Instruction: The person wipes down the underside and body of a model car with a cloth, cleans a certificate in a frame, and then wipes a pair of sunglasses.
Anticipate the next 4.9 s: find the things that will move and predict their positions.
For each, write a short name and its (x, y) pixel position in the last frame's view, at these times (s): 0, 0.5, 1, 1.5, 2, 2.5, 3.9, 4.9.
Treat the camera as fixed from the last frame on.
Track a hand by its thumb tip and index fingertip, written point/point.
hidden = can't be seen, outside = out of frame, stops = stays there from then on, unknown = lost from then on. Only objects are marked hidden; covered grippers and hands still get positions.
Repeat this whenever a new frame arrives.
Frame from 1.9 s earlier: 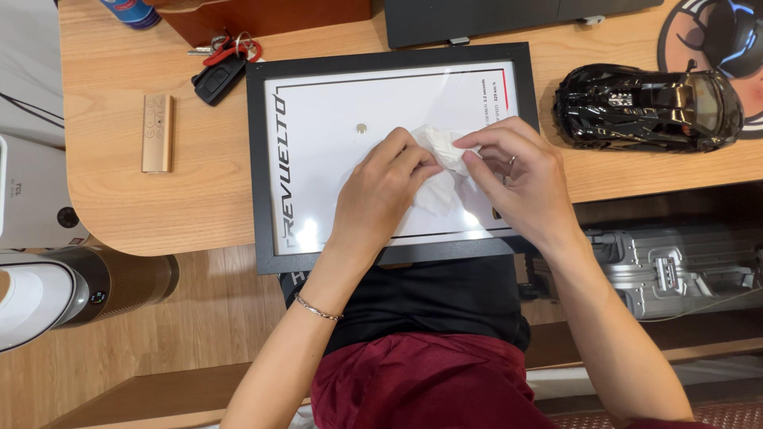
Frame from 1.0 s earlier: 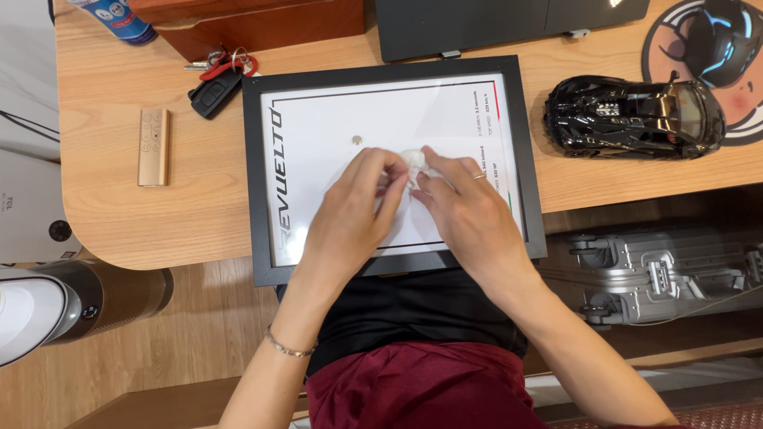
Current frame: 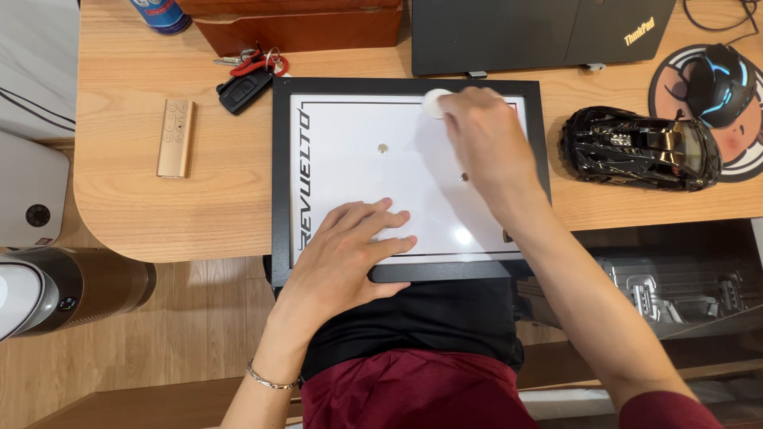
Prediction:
crumpled white tissue: (436, 102) (341, 128) (438, 144) (489, 191) (491, 155) (492, 218) (528, 186) (476, 249)
left hand: (399, 289)/(410, 243) (401, 293)/(409, 251) (402, 295)/(409, 253) (404, 292)/(413, 250) (402, 292)/(416, 250) (404, 294)/(417, 252) (406, 290)/(421, 248) (402, 297)/(404, 221)
right hand: (448, 116)/(445, 104) (357, 126)/(350, 117) (452, 148)/(445, 135) (499, 210)/(497, 197) (498, 175)/(501, 166) (522, 242)/(511, 218) (536, 195)/(544, 200) (493, 282)/(478, 264)

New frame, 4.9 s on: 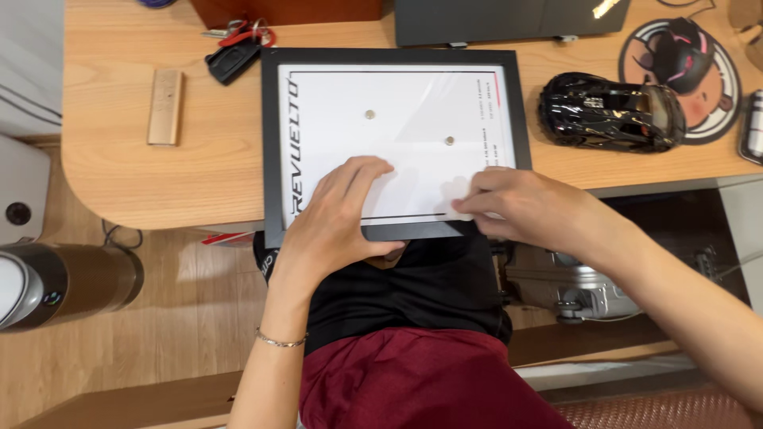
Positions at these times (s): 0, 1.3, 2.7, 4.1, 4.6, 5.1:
crumpled white tissue: (457, 195) (297, 160) hidden (371, 84) (462, 61) (337, 77)
left hand: (394, 249)/(386, 175) (268, 199)/(240, 130) (255, 193)/(249, 142) (242, 187)/(235, 143) stops
right hand: (476, 223)/(460, 208) (315, 170)/(293, 157) (323, 240)/(300, 237) (383, 82)/(374, 78) (472, 59)/(462, 49) (355, 75)/(343, 75)

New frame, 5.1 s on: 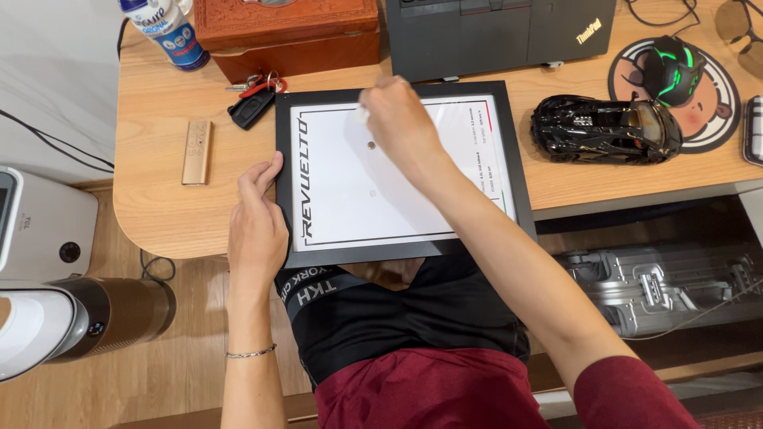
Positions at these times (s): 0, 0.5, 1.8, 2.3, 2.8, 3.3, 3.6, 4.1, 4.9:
crumpled white tissue: (362, 113) (348, 181) outside outside outside outside outside outside hidden
left hand: (264, 202)/(266, 163) (266, 203)/(264, 165) outside outside outside outside outside outside outside
right hand: (379, 112)/(369, 111) (345, 173)/(332, 166) outside outside outside outside outside outside outside

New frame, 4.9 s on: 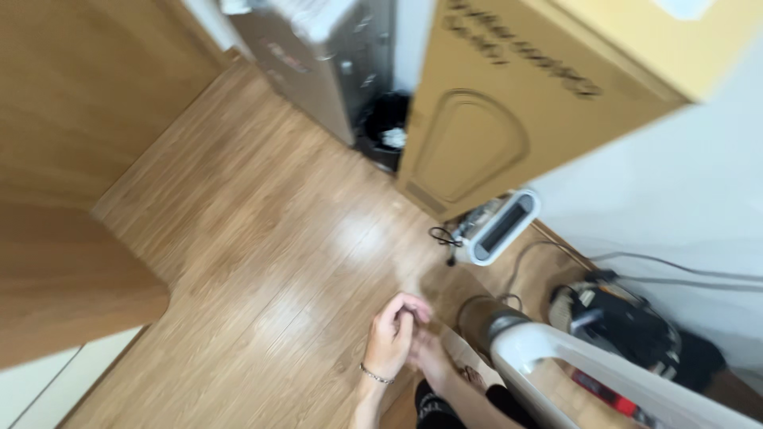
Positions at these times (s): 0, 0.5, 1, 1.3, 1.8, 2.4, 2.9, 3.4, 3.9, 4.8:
left hand: (406, 312)/(423, 308) outside outside outside outside outside outside outside outside outside
right hand: (407, 334)/(398, 328) outside outside outside outside outside outside outside outside outside

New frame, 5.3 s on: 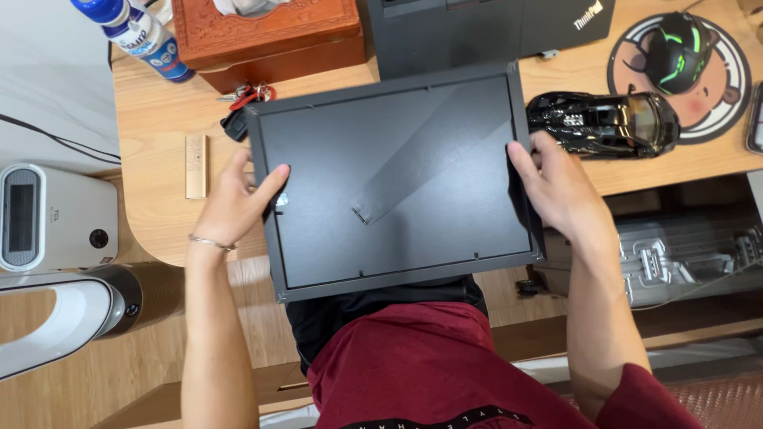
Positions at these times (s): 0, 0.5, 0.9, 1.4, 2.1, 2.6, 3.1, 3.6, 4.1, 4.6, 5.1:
black-framed Revuelto certificate: (393, 181) (416, 141) (405, 262) (407, 249) (396, 259) stops
black model car: (602, 125) (602, 125) (602, 125) (602, 125) (618, 128) (631, 123) (591, 119) (443, 131) (422, 145) (415, 147) (414, 146)
left hand: (283, 169)/(272, 161) (242, 173)/(202, 128) (264, 247)/(251, 239) (278, 261)/(290, 249) (280, 265)/(296, 254) (277, 261)/(297, 247) (341, 310)/(291, 190) (394, 188)/(373, 77) (372, 197)/(363, 108) (370, 198)/(358, 112) (371, 199)/(357, 114)
right hand: (510, 146)/(523, 155) (558, 139)/(573, 95) (533, 202)/(543, 208) (521, 200)/(523, 199) (606, 177)/(595, 76) (614, 176)/(617, 83) (580, 174)/(565, 59) (458, 177)/(428, 86) (434, 187)/(403, 104) (429, 191)/(398, 109) (431, 188)/(397, 108)

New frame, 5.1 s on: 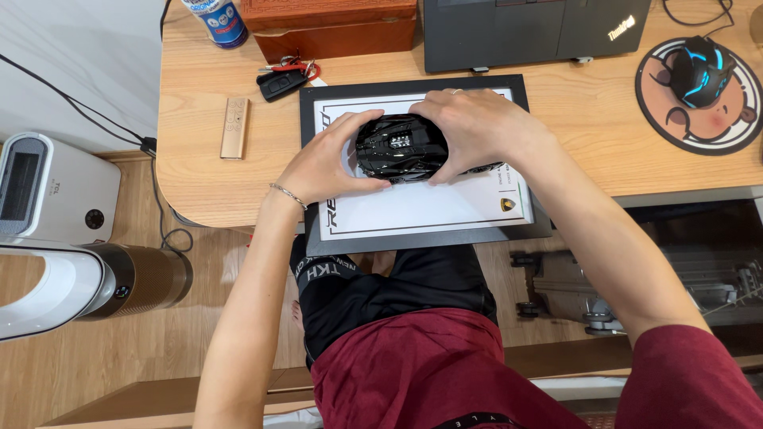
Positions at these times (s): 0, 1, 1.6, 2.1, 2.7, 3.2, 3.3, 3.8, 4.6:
black-framed Revuelto certificate: (422, 163) (422, 163) (422, 163) (422, 163) (422, 163) (422, 163) (422, 163) (405, 255) (516, 301)
black model car: (429, 147) (426, 147) (424, 149) (423, 148) (427, 156) (431, 172) (431, 172) (419, 196) (479, 205)
left hand: (386, 190)/(382, 113) (385, 193)/(381, 116) (381, 192)/(382, 115) (390, 191)/(388, 113) (411, 188)/(416, 126) (302, 190)/(295, 184) (298, 215)/(295, 231) (316, 274)/(323, 265) (335, 268)/(345, 250)
right hand: (440, 188)/(417, 114) (437, 188)/(412, 114) (432, 190)/(413, 118) (429, 191)/(415, 108) (450, 186)/(450, 120) (603, 196)/(594, 205) (600, 220)/(579, 233) (523, 242)/(505, 241) (590, 304)/(570, 285)

